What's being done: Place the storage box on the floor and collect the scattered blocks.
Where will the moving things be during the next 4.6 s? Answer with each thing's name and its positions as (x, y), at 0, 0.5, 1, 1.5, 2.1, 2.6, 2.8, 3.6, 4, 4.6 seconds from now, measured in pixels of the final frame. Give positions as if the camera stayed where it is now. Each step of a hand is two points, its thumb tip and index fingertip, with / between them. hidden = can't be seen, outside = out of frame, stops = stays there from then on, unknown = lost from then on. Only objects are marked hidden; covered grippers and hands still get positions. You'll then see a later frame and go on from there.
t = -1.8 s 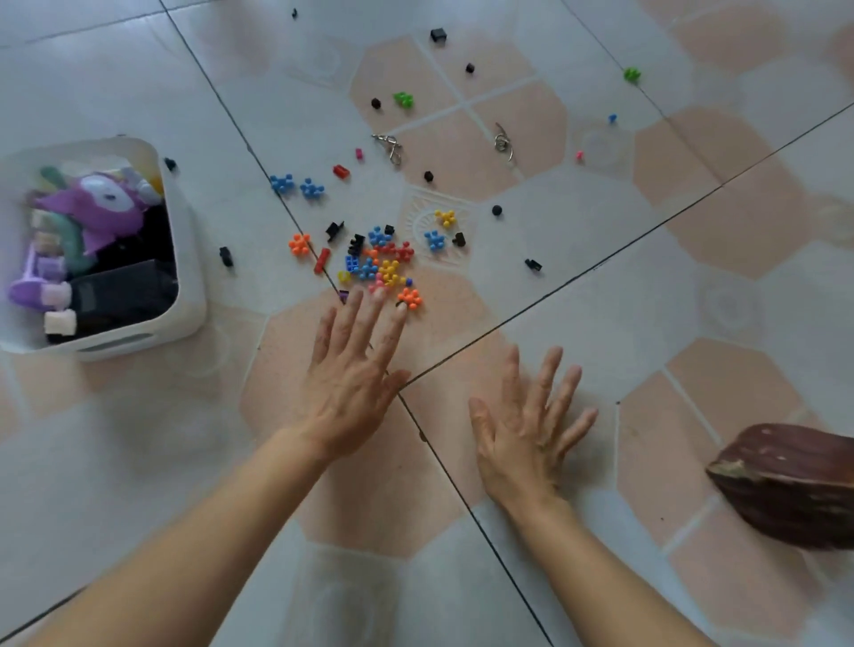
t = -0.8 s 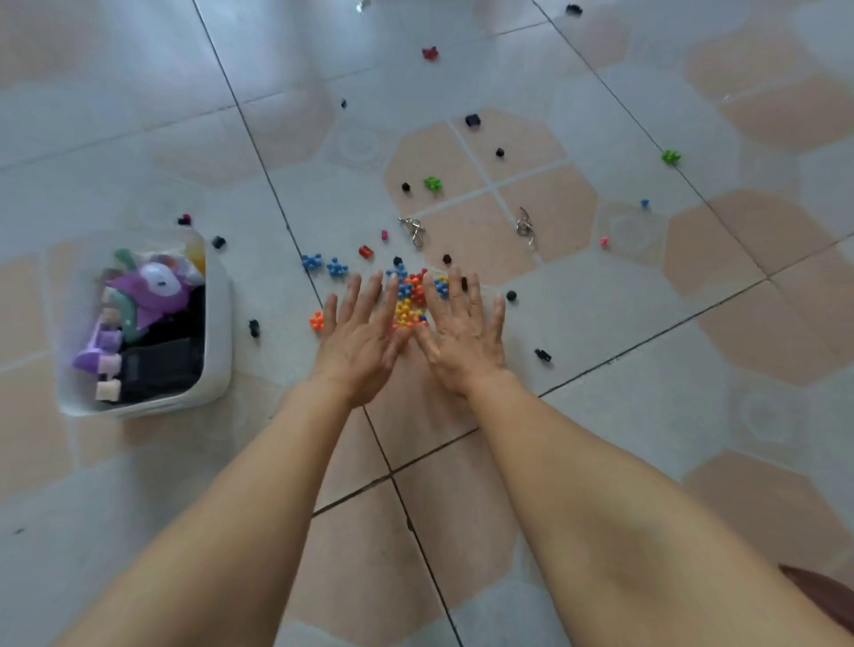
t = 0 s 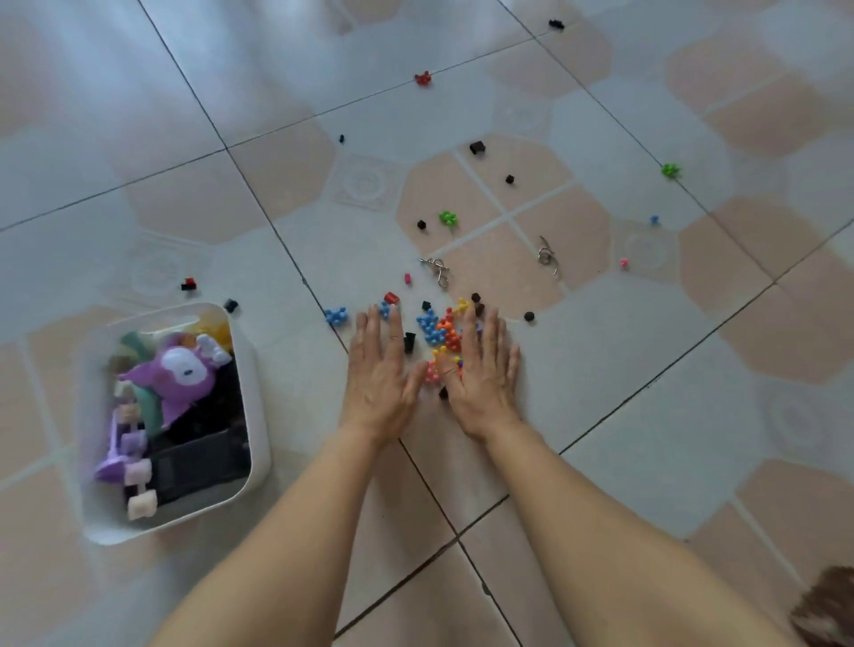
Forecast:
pile of colorful blocks: (442, 336) (443, 344) (443, 344) (437, 369) (439, 364) (438, 344) (435, 317) (200, 353) (191, 404) (284, 212)
left hand: (428, 357)/(390, 306) (395, 280)/(375, 234) (434, 256)/(434, 223) (440, 398)/(425, 315) (416, 349)/(407, 349) (409, 331)/(400, 330) (385, 312)/(379, 315) (99, 374)/(108, 373) (57, 376)/(116, 367) (85, 371)/(114, 362)
right hand: (438, 352)/(472, 307) (519, 255)/(542, 222) (452, 252)/(448, 220) (436, 414)/(437, 309) (423, 353)/(434, 341) (426, 344)/(435, 336) (417, 319)/(424, 320) (129, 364)/(140, 363) (128, 371)/(137, 379) (239, 394)/(252, 396)

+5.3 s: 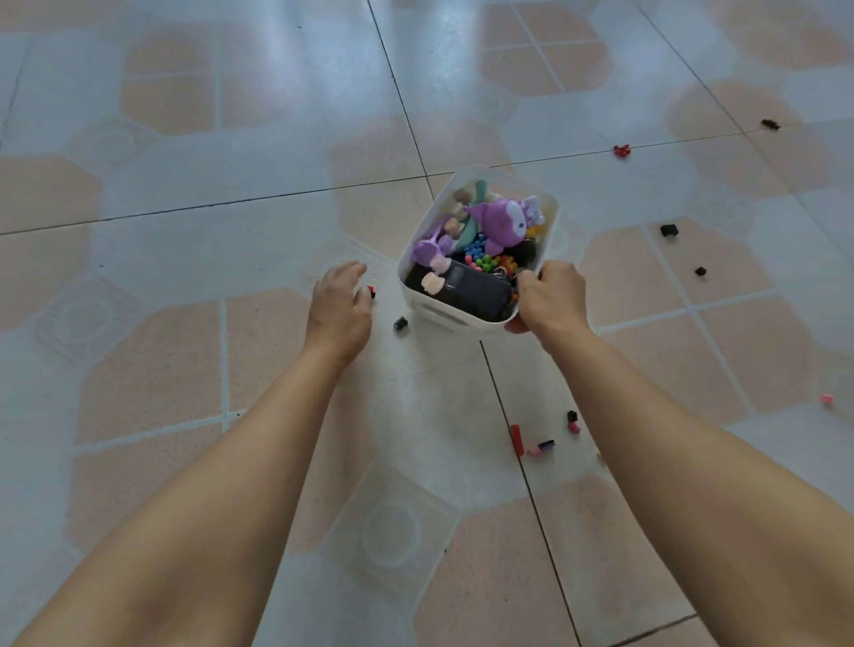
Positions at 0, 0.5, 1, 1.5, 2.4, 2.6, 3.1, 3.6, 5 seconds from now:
white storage box of toys: (478, 251) (458, 241) stops
handful of small loose bricks: (552, 438) (552, 438) (552, 438) (588, 429) (645, 431) (634, 427) (539, 242) hidden hidden
left hand: (360, 287)/(360, 265) (416, 354)/(424, 349) (546, 460)/(534, 427) (583, 434)/(580, 411) (564, 396)/(567, 395) (562, 389)/(571, 390) (466, 190)/(488, 201) (483, 133)/(521, 165) (759, 260)/(742, 230)
right hand: (526, 279)/(520, 292) (534, 267)/(522, 285) (639, 441)/(658, 395) (587, 450)/(593, 410) (645, 439)/(658, 422) (641, 422)/(632, 405) (542, 215)/(520, 215) (586, 157)/(535, 204) (774, 274)/(794, 263)

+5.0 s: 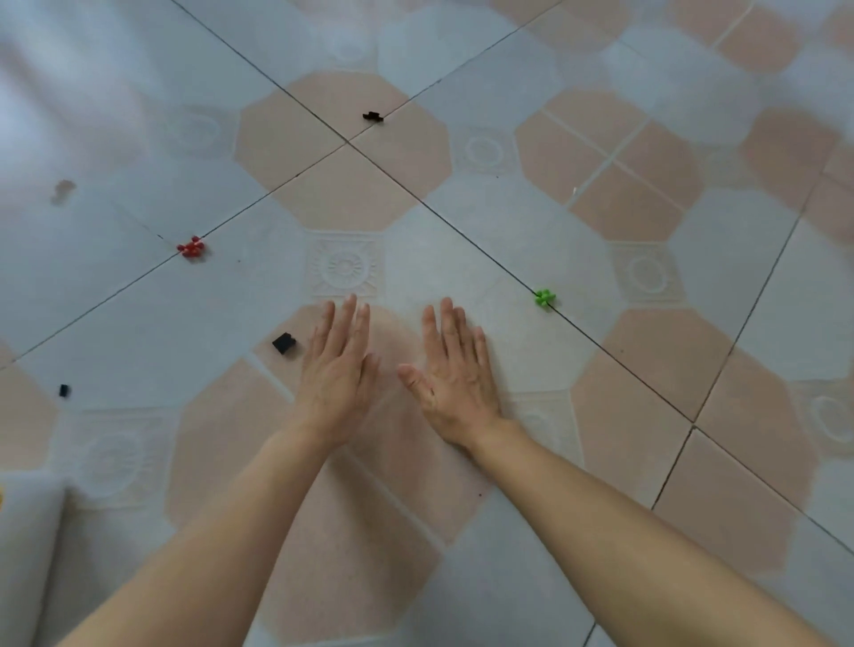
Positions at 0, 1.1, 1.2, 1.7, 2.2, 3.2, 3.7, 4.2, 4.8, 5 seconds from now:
handful of red, green and black blocks: hidden hidden (372, 240) (372, 240) (350, 267) (298, 328) (304, 335) (303, 342) (373, 325) (340, 339)
left hand: (378, 351)/(361, 302) (275, 225)/(273, 198) (275, 218)/(275, 189) (272, 214)/(277, 188) (281, 254)/(286, 224) (279, 343)/(271, 286) (288, 360)/(287, 328) (283, 351)/(279, 336) (246, 350)/(247, 348) (286, 346)/(280, 339)
right hand: (399, 362)/(432, 309) (337, 209)/(348, 189) (348, 171)/(360, 149) (331, 145)/(338, 131) (292, 280)/(287, 246) (300, 330)/(290, 292) (312, 354)/(293, 308) (289, 351)/(309, 339) (349, 295)/(342, 303) (347, 296)/(373, 328)

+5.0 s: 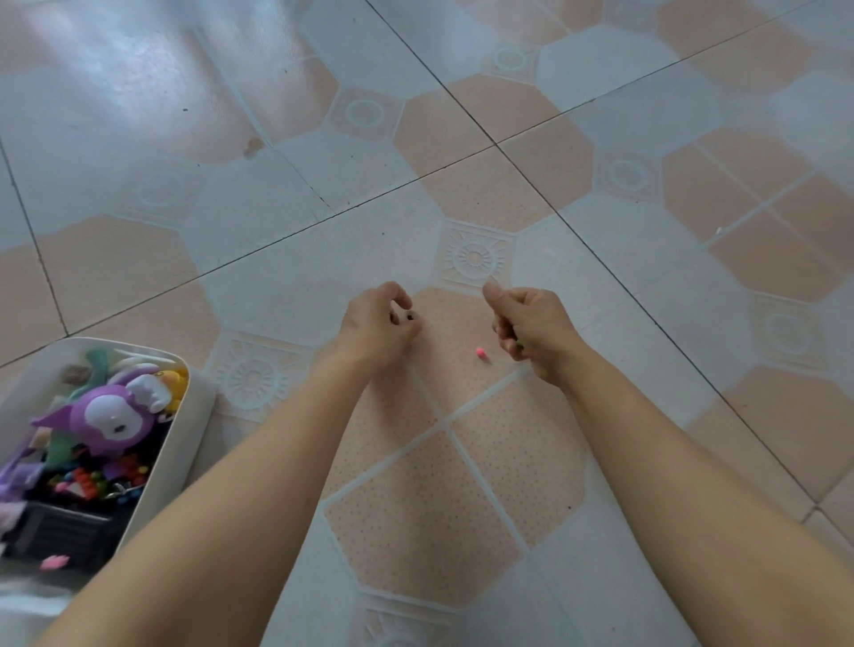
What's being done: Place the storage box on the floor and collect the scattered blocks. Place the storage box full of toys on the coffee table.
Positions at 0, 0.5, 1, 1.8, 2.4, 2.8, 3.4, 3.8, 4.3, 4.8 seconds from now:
white storage box of toys: (88, 467) (88, 467) (88, 467) (88, 467) (179, 439) (231, 396) (426, 331) outside hidden hidden
handful of red, green and black blocks: (467, 322) (382, 337) (278, 356) (52, 483) stops
left hand: (414, 318)/(409, 310) (415, 313)/(410, 316) (139, 330)/(177, 333) outside/(25, 406) (2, 454)/(17, 442) (53, 411)/(84, 401) unknown
right hand: (486, 284)/(505, 319) (470, 347)/(487, 349) (253, 316)/(226, 352) outside/(67, 449) (128, 480)/(152, 476) (242, 408)/(214, 417) (789, 142)/(677, 178) unknown

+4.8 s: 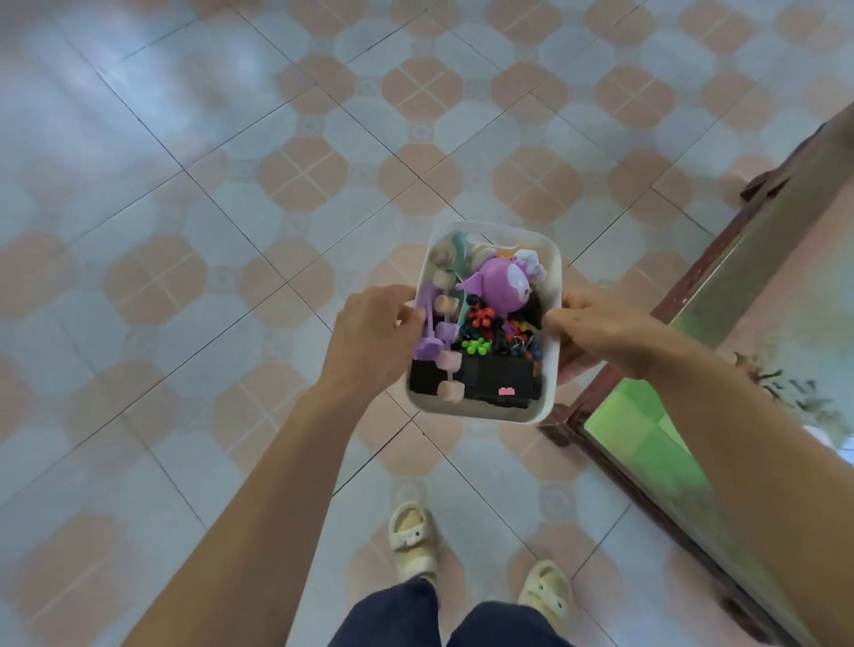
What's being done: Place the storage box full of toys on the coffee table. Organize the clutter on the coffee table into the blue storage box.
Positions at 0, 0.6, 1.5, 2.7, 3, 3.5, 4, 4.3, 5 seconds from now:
white storage box of toys: (483, 323) (846, 600) outside outside stops
left hand: (406, 307)/(412, 330) (752, 576)/(747, 584) outside outside outside outside outside outside outside
right hand: (545, 329)/(522, 337) outside outside outside outside outside outside outside outside

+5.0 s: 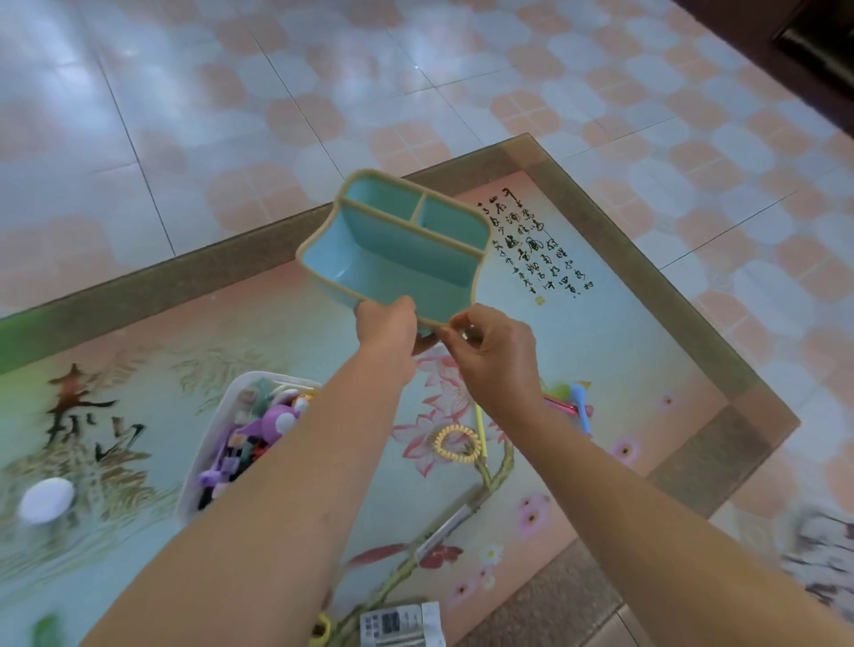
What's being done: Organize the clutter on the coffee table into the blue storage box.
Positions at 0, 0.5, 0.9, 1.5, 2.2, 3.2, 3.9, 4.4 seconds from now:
blue divided storage box: (398, 251) (323, 288) (341, 292) (365, 321) (126, 537) outside outside outside
white remote control: (426, 295) (426, 295) (429, 285) (451, 260) (56, 504) outside stops
green thread snips: (47, 631) (47, 631) (47, 631) (47, 631) (47, 631) outside outside outside
left hand: (410, 311)/(401, 295) (312, 336)/(314, 313) (321, 340)/(308, 329) (342, 372)/(321, 361) outside outside outside outside
right hand: (443, 326)/(450, 329) (427, 306)/(451, 304) (421, 323)/(442, 321) (487, 266)/(477, 286) outside/(21, 527) outside outside outside

